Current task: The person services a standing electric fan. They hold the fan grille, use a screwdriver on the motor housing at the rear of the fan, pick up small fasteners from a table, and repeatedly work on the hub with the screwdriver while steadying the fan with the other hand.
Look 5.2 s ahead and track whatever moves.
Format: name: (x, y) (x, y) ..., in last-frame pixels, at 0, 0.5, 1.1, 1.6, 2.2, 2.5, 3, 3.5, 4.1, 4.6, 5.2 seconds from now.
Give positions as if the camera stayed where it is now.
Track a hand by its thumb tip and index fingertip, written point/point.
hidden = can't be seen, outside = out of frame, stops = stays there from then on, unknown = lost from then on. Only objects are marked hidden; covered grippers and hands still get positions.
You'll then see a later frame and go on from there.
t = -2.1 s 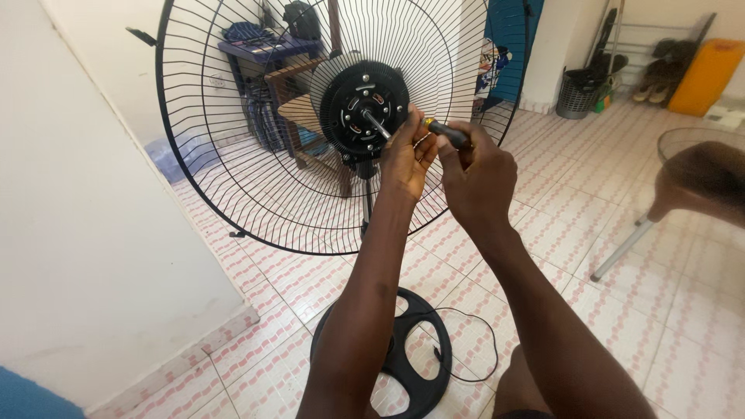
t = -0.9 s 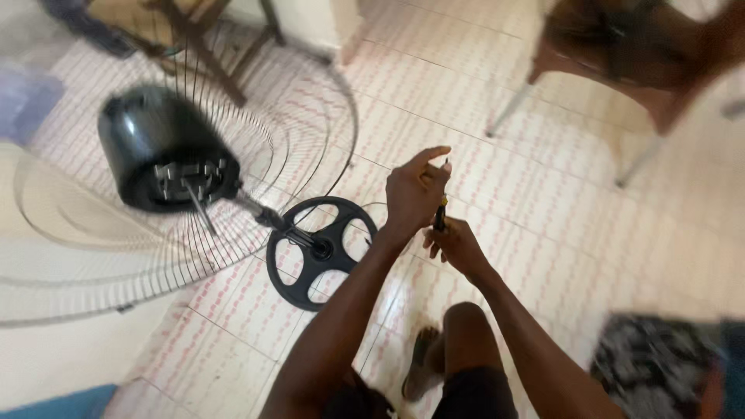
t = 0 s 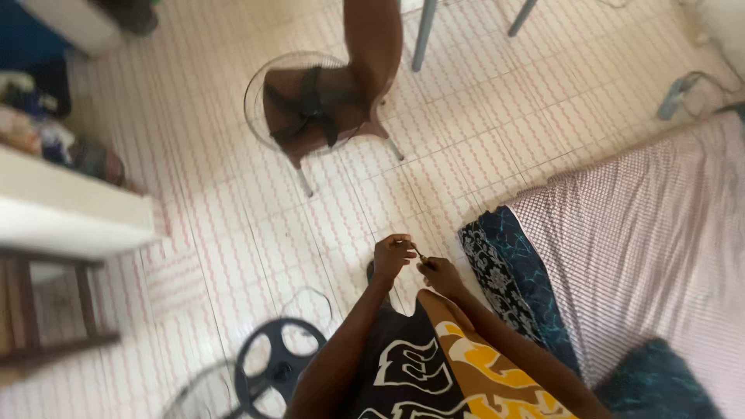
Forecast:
black and yellow screwdriver: (423, 258) (449, 176) (510, 86) (501, 21) outside outside outside outside outside (453, 13) (445, 127)
left hand: (411, 239)/(413, 236) (432, 168)/(435, 172) (494, 80)/(494, 87) outside outside outside outside outside outside (441, 28)/(440, 29) (449, 148)/(446, 147)
right hand: (409, 259)/(414, 269) (437, 162)/(429, 168) (509, 77)/(499, 84) (495, 14)/(493, 21) outside outside outside outside outside (453, 15)/(445, 31) (448, 127)/(447, 144)

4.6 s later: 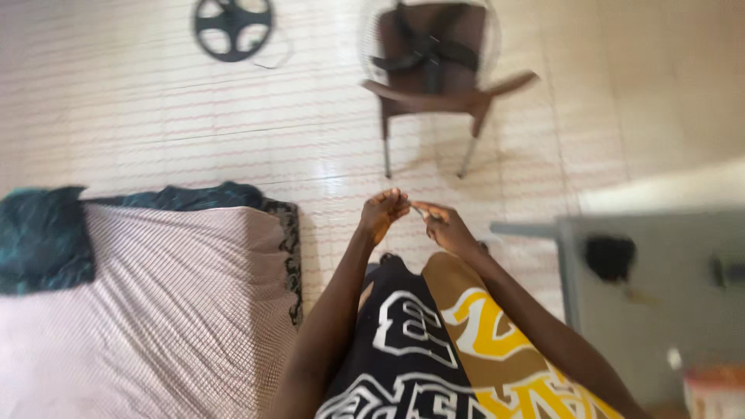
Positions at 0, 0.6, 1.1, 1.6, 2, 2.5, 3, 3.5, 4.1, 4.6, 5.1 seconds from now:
black and yellow screwdriver: (427, 216) (291, 157) (204, 94) (105, 22) outside outside outside outside outside outside outside
left hand: (399, 185)/(406, 189) (259, 146)/(269, 150) (174, 83)/(185, 85) outside/(95, 4) outside outside outside outside outside outside outside
right hand: (420, 212)/(408, 200) (290, 160)/(279, 157) (196, 101)/(184, 80) (106, 35)/(91, 5) outside outside outside outside outside outside outside

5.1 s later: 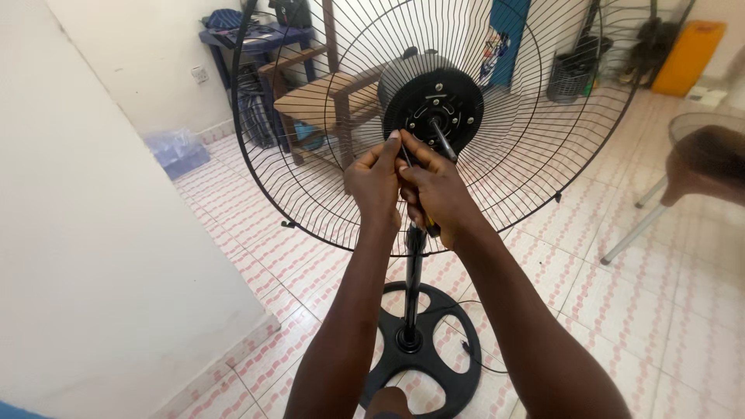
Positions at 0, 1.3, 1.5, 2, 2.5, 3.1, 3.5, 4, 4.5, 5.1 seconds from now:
black and yellow screwdriver: (421, 196) (418, 161) (411, 164) (416, 163) (417, 159) (420, 156) (416, 156) (422, 162) (422, 149) (425, 148)
left hand: (393, 136)/(401, 152) (393, 139)/(410, 143) (400, 128)/(408, 136) (401, 132)/(412, 136) (407, 120)/(411, 137) (398, 137)/(417, 139) (400, 124)/(412, 132) (400, 123)/(417, 132) (383, 240)/(373, 240) (390, 214)/(405, 211)
right hand: (406, 169)/(403, 134) (413, 177)/(424, 155) (408, 195)/(420, 165) (408, 185)/(429, 162) (413, 185)/(428, 164) (405, 176)/(427, 161) (406, 178)/(429, 166) (411, 176)/(423, 146) (425, 148)/(444, 164) (425, 158)/(433, 155)

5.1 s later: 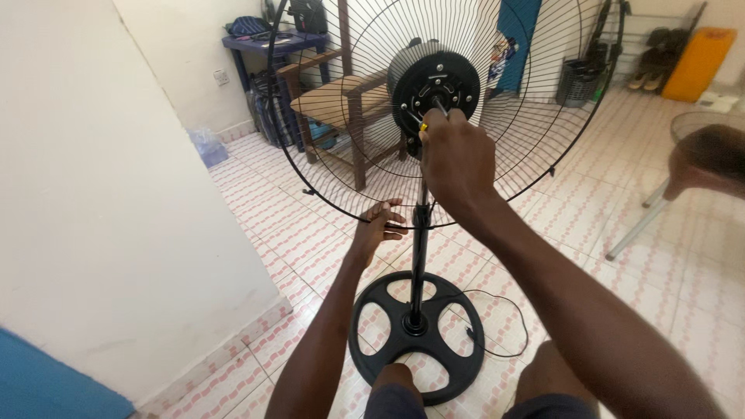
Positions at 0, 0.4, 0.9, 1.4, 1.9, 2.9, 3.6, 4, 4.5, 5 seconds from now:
black and yellow screwdriver: (424, 128) (428, 130) (436, 122) (441, 129) (442, 133) (519, 123) (519, 121) (518, 122) (513, 117) (513, 123)
left hand: (394, 193)/(408, 192) (396, 197)/(410, 192) (401, 200)/(414, 194) (403, 202)/(414, 197) (401, 203)/(413, 199) (419, 210)/(420, 202) (432, 207)/(440, 209) stops
right hand: (424, 137)/(431, 134) (416, 144)/(435, 121) (431, 121)/(447, 112) (432, 132)/(454, 117) (431, 136)/(450, 119) (512, 128)/(518, 113) (511, 124)/(515, 111) (511, 125)/(515, 112) (507, 124)/(515, 101) (504, 135)/(527, 113)

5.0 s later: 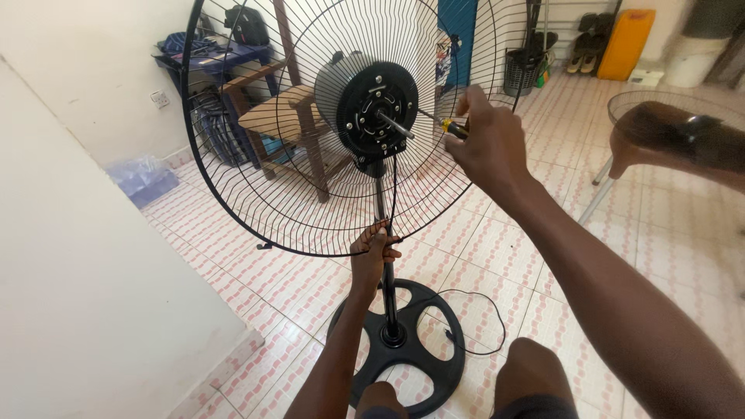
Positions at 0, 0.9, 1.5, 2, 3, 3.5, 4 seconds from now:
black and yellow screwdriver: (451, 126) (444, 125) (446, 124) (445, 122) (457, 116) (429, 87) (427, 88)
right hand: (443, 138)/(463, 114) (435, 121)/(448, 138) (435, 115)/(439, 118) (438, 111)/(443, 114) (448, 126)/(463, 107) (422, 86)/(429, 82) (420, 88)/(426, 86)

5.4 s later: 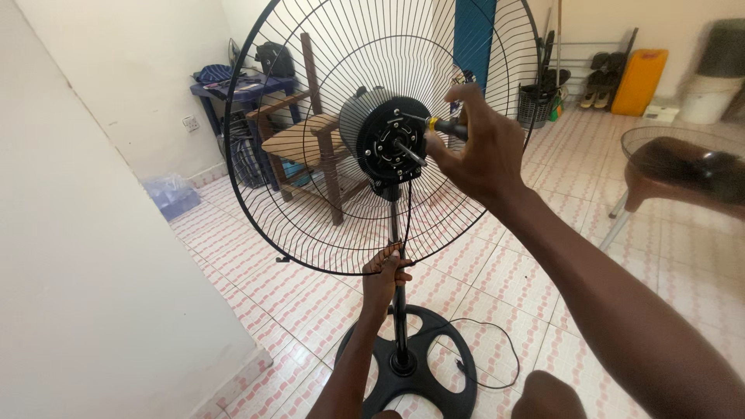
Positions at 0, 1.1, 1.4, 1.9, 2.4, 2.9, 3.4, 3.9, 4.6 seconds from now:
black and yellow screwdriver: (438, 125) (436, 111) (438, 109) (437, 113) (439, 111) (445, 114) (437, 113) (446, 109) (435, 121)
right hand: (435, 124)/(451, 110) (439, 115)/(465, 97) (444, 110)/(471, 95) (438, 120)/(465, 103) (436, 114)/(466, 104) (443, 122)/(477, 114) (436, 120)/(469, 96) (452, 105)/(462, 119) (435, 117)/(441, 110)

